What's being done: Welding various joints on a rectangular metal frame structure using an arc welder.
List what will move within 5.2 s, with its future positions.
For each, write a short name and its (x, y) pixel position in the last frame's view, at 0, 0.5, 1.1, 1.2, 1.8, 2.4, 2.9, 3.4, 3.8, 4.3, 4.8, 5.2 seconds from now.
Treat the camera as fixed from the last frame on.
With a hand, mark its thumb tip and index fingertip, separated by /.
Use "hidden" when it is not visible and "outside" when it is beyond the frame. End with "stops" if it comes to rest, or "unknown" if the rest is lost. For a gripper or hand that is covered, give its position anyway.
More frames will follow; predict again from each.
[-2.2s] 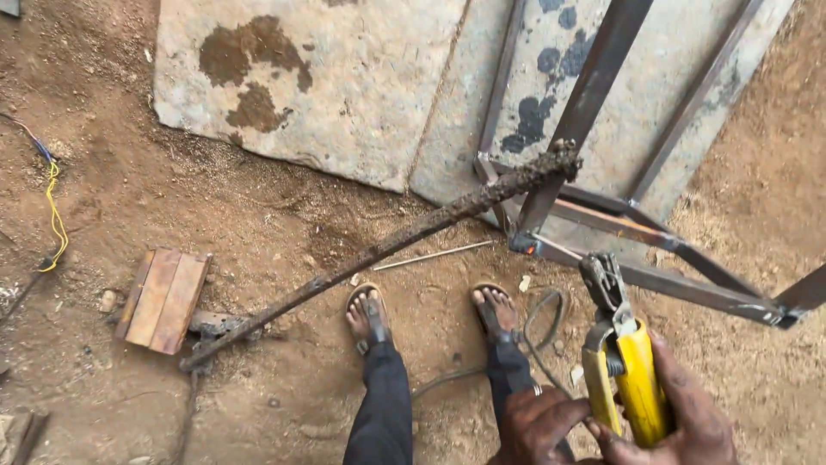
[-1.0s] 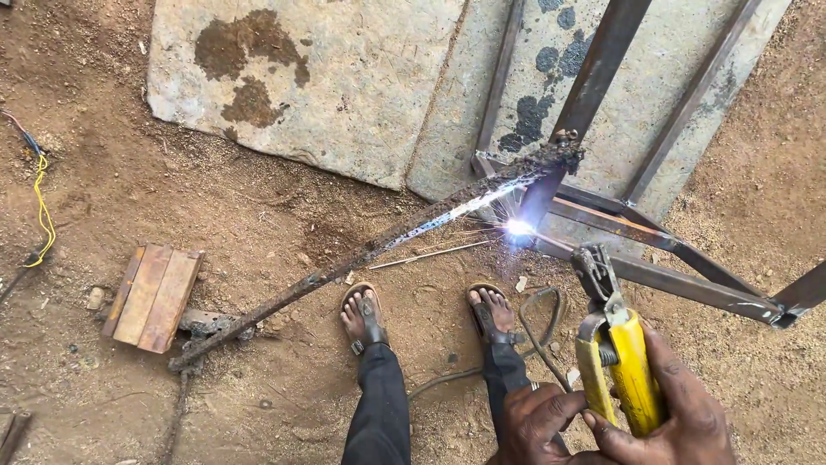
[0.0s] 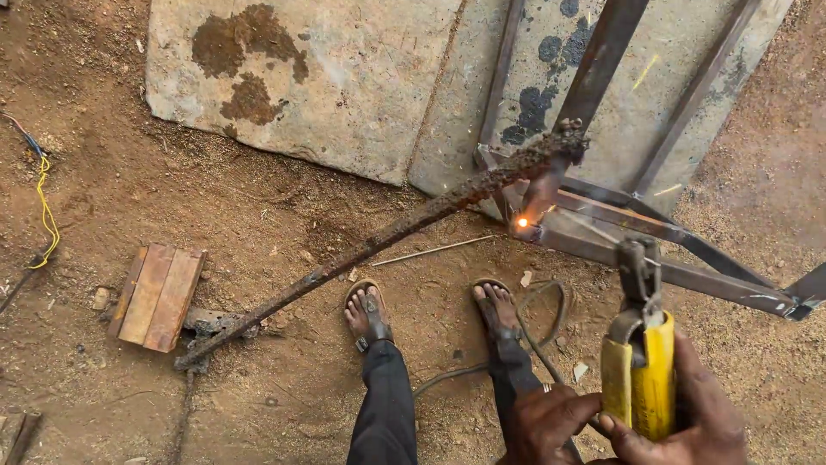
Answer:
yellow electrode holder: (641, 351) (625, 353) (628, 355) (634, 354) (618, 355) (624, 346) (603, 335) stops
left hand: (619, 449)/(601, 393) (615, 458)/(593, 402) (611, 439)/(586, 400) (613, 448)/(589, 400) (598, 440)/(581, 400) (623, 441)/(592, 391) (617, 390)/(594, 377) (617, 389)/(595, 383) (618, 392)/(590, 388) (619, 392)/(589, 391) (624, 396)/(599, 389) (619, 390)/(597, 385)
right hand: (614, 414)/(675, 335) (596, 415)/(645, 329) (595, 418)/(650, 329) (599, 417)/(659, 330) (593, 420)/(646, 331) (588, 402)/(639, 321) (569, 384)/(623, 321) (568, 385)/(620, 320) (570, 388)/(622, 322) (567, 388)/(617, 322) (569, 388)/(629, 324) (568, 385)/(622, 322)

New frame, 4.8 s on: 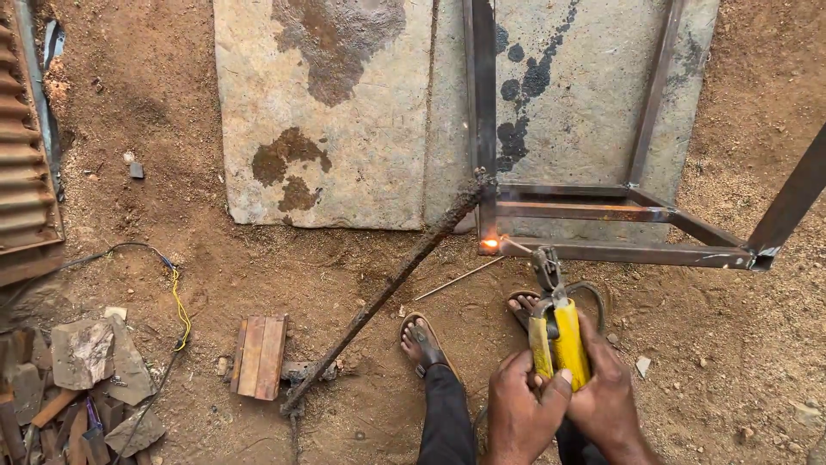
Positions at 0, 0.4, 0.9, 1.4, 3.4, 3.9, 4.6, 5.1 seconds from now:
yellow electrode holder: (559, 329) (558, 329) (584, 343) (564, 345) (488, 356) (497, 359) (508, 362) (503, 358)
left hand: (566, 378)/(550, 374) (563, 373)/(550, 372) (551, 370)/(544, 364) (522, 380)/(527, 373) (465, 402)/(491, 384) unknown
right hand: (539, 378)/(584, 310) (538, 375)/(580, 309) (547, 377)/(599, 317) (563, 400)/(595, 328) (472, 383)/(501, 359) unknown

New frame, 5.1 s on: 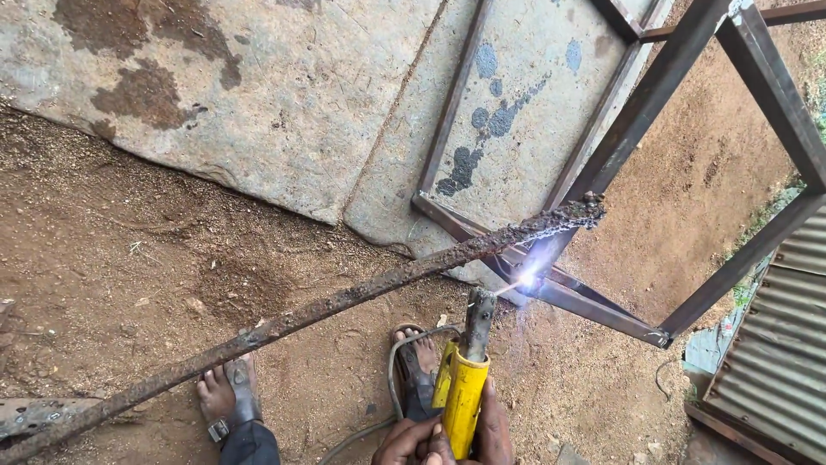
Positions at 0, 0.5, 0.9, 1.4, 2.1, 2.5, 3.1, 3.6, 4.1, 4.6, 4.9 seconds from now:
yellow electrode holder: (465, 377) (467, 376) (465, 379) (465, 377) (463, 379) (468, 377) (466, 396) (479, 412) outside (630, 455) (613, 451)
left hand: (434, 444)/(440, 420) (435, 442)/(440, 420) (435, 447)/(440, 422) (435, 449)/(436, 420) (435, 447)/(436, 421) (439, 449)/(439, 418) (438, 447)/(439, 427) outside/(401, 452) unknown
right hand: (441, 425)/(491, 383) (444, 426)/(494, 385) (443, 426)/(494, 386) (444, 423)/(493, 385) (442, 428)/(488, 388) (443, 420)/(494, 385) (447, 429)/(492, 387) (489, 445)/(498, 397) outside outside/(628, 448) outside/(613, 453)

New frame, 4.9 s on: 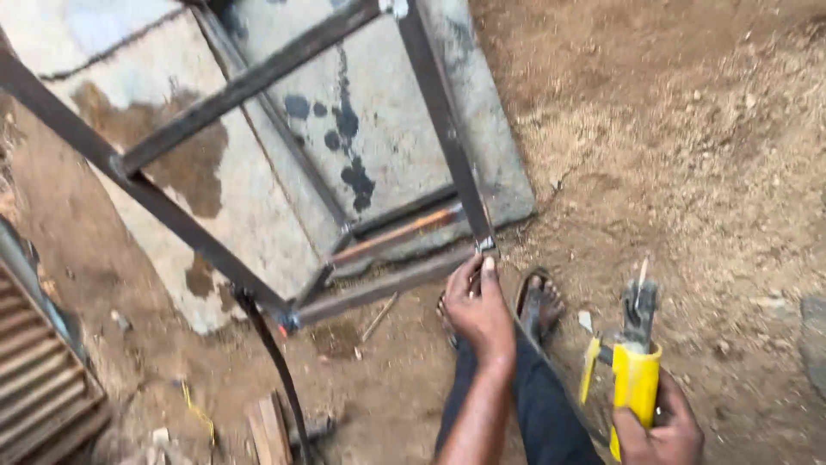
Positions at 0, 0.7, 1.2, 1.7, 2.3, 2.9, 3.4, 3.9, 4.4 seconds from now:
yellow electrode holder: (632, 371) (622, 367) (621, 360) (617, 361) (614, 361) (616, 360) stops
small square metal piece: hidden (484, 259) (485, 253) (489, 260) (484, 257) (485, 261) (481, 266) (478, 270) (458, 275)
left hand: (487, 270)/(480, 261) (496, 265)/(481, 266) (496, 274)/(479, 268) (501, 264)/(487, 264) (497, 263)/(494, 261) (495, 267)/(496, 267) (491, 269)/(491, 273) (486, 272)/(485, 278) (450, 288)/(450, 287)
right hand: (624, 408)/(646, 371) (615, 402)/(635, 357) (615, 397)/(633, 354) (610, 399)/(627, 356) (608, 397)/(623, 356) (607, 396)/(625, 357) stops

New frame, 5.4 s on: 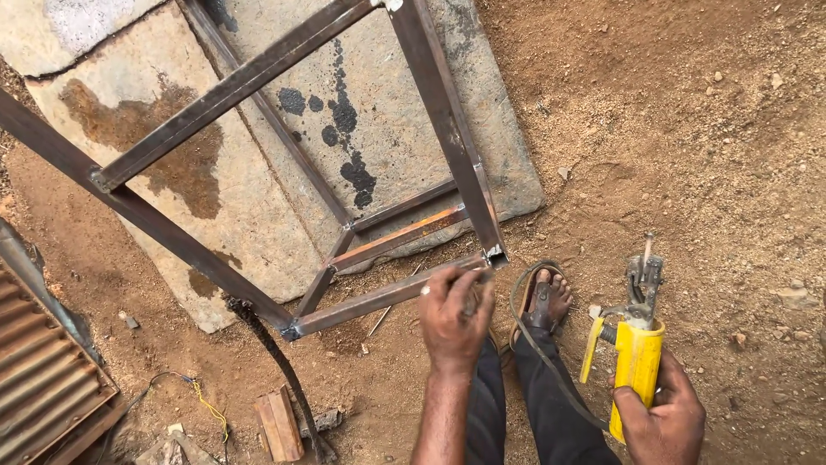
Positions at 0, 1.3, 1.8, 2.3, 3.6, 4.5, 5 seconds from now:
yellow electrode holder: (635, 349) (618, 365) (592, 329) (572, 333) (561, 326) (588, 318) (566, 312)
small square metal piece: (483, 276) (497, 261) (469, 248) stops
left hand: (486, 284)/(469, 272) (499, 276)/(488, 254) (499, 345)/(495, 343) (539, 343)/(533, 333) (529, 336)/(520, 325) (536, 328)/(536, 321) (555, 375)/(569, 354)
right hand: (623, 384)/(644, 348) (585, 407)/(630, 339) (583, 371)/(602, 304) (572, 380)/(583, 300) (565, 376)/(568, 297) (614, 376)/(613, 322) unknown

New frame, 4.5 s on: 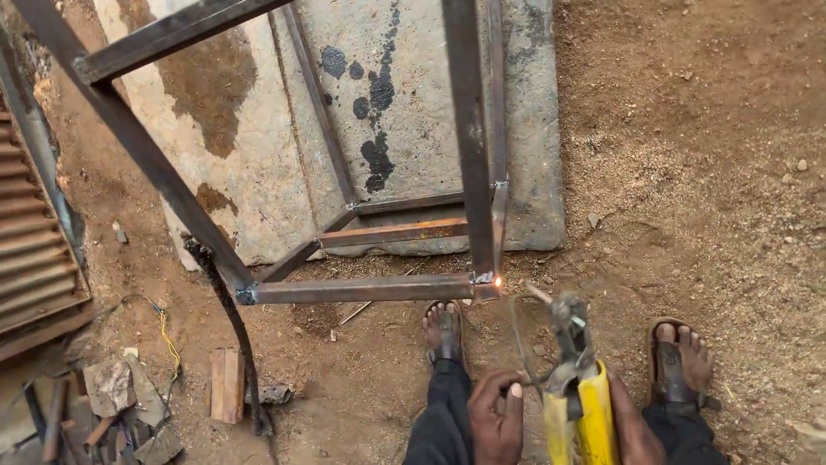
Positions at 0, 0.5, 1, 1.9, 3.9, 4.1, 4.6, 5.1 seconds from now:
yellow electrode holder: (578, 398) (559, 386) (552, 380) (601, 376) (574, 373) (570, 364) (578, 359) (575, 375)
left hand: (519, 390)/(521, 381) (526, 453)/(546, 432) (501, 443)/(535, 423) (467, 290)/(459, 280) (462, 294)/(456, 279) (428, 336)/(420, 319) (310, 300)/(321, 290) (298, 254)/(304, 250)

